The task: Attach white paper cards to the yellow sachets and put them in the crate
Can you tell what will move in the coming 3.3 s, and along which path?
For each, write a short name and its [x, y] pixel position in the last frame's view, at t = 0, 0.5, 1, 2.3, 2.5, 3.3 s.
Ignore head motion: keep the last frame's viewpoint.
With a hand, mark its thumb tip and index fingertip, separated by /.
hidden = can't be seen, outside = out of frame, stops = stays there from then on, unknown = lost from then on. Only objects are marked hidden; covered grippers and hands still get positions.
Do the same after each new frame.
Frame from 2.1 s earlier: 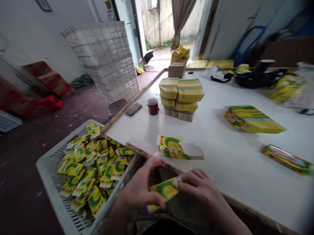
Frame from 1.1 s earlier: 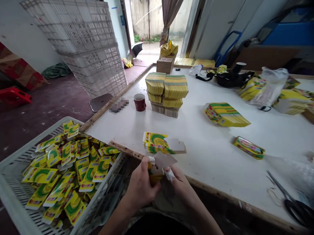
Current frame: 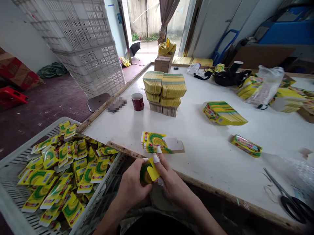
yellow and green carton: [150, 172] [150, 173] [92, 168] hidden hidden hidden
left hand: [151, 180]/[149, 163] [148, 181]/[148, 161] [92, 177]/[78, 160] [24, 217]/[12, 221] [69, 179]/[61, 173] [65, 148]/[58, 147]
right hand: [159, 177]/[153, 155] [155, 181]/[154, 156] [137, 184]/[134, 176] [107, 182]/[103, 181] stops

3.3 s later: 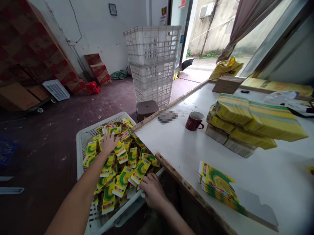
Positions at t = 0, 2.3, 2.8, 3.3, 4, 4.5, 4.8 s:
yellow and green carton: [225, 187] [205, 207] [202, 211] [222, 224] outside [225, 234] outside
right hand: [144, 195]/[140, 191] outside/[218, 217] [226, 232]/[220, 226] outside outside/[232, 225] outside/[230, 219] outside/[225, 212]

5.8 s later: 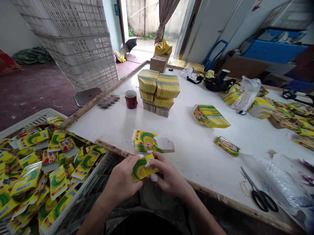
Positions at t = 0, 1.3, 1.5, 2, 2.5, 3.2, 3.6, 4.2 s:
yellow and green carton: [150, 140] [147, 139] [119, 168] [135, 163] [141, 167] [146, 166] [144, 168] [146, 172]
left hand: [142, 176]/[142, 158] [117, 160]/[122, 150] [106, 167]/[122, 153] [125, 163]/[123, 154] [145, 177]/[139, 155] [141, 171]/[143, 159] [140, 170]/[140, 156] [142, 178]/[143, 165]
right hand: [152, 176]/[145, 165] [153, 153]/[155, 137] [134, 188]/[135, 160] [151, 166]/[146, 162] [156, 166]/[161, 147] [152, 165]/[157, 169] [151, 166]/[149, 172] [144, 171]/[141, 166]

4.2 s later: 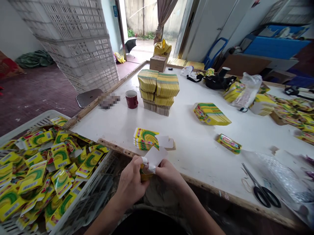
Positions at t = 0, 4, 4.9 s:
yellow and green carton: [150, 138] [148, 171] [141, 172]
left hand: [144, 175]/[145, 162] [140, 185]/[142, 159] [147, 172]/[143, 161]
right hand: [145, 167]/[143, 163] [144, 184]/[139, 181] [148, 166]/[145, 158]

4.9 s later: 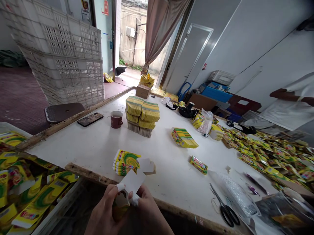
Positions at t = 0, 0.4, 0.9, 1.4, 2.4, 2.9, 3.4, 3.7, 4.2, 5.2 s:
yellow and green carton: [123, 201] [123, 194] [119, 194] [58, 189] hidden hidden hidden hidden hidden hidden
yellow and green carton: [131, 161] [131, 161] [131, 161] [131, 161] [131, 161] [107, 194] [114, 204] [120, 191] [126, 198] [125, 199]
left hand: [126, 204]/[123, 188] [122, 206]/[122, 182] [118, 205]/[117, 186] [62, 194]/[70, 177] [92, 189]/[103, 177] [89, 200]/[105, 183] [108, 219]/[109, 172] [129, 198]/[114, 176] [132, 206]/[119, 179] [126, 204]/[125, 179]
right hand: [129, 194]/[125, 185] [120, 209]/[120, 182] [128, 200]/[120, 191] [132, 180]/[135, 165] [138, 175]/[140, 159] [111, 215]/[115, 194] [132, 198]/[123, 199] [134, 200]/[131, 191] [136, 180]/[125, 188] [129, 204]/[127, 178]

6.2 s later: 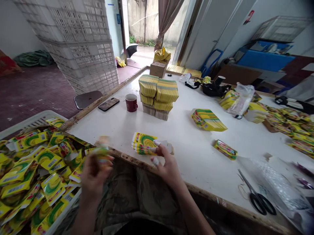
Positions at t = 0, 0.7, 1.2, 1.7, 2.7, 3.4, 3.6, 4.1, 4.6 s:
yellow and green carton: [148, 142] [144, 144] [120, 168] [135, 181] [143, 180] [141, 173] [137, 173] [140, 172] [81, 159]
left hand: [107, 166]/[106, 152] [114, 160]/[123, 152] [98, 172]/[123, 158] [121, 194]/[124, 149] [149, 186]/[137, 163] [143, 178]/[139, 163] [144, 175]/[139, 156] [139, 179]/[138, 163] [90, 169]/[97, 155]
right hand: [152, 159]/[155, 144] [154, 152]/[156, 138] [126, 192]/[130, 168] [151, 175]/[141, 177] [148, 166]/[137, 170] [144, 172]/[141, 161] [143, 181]/[138, 158] [147, 179]/[141, 171] [152, 160]/[153, 145]

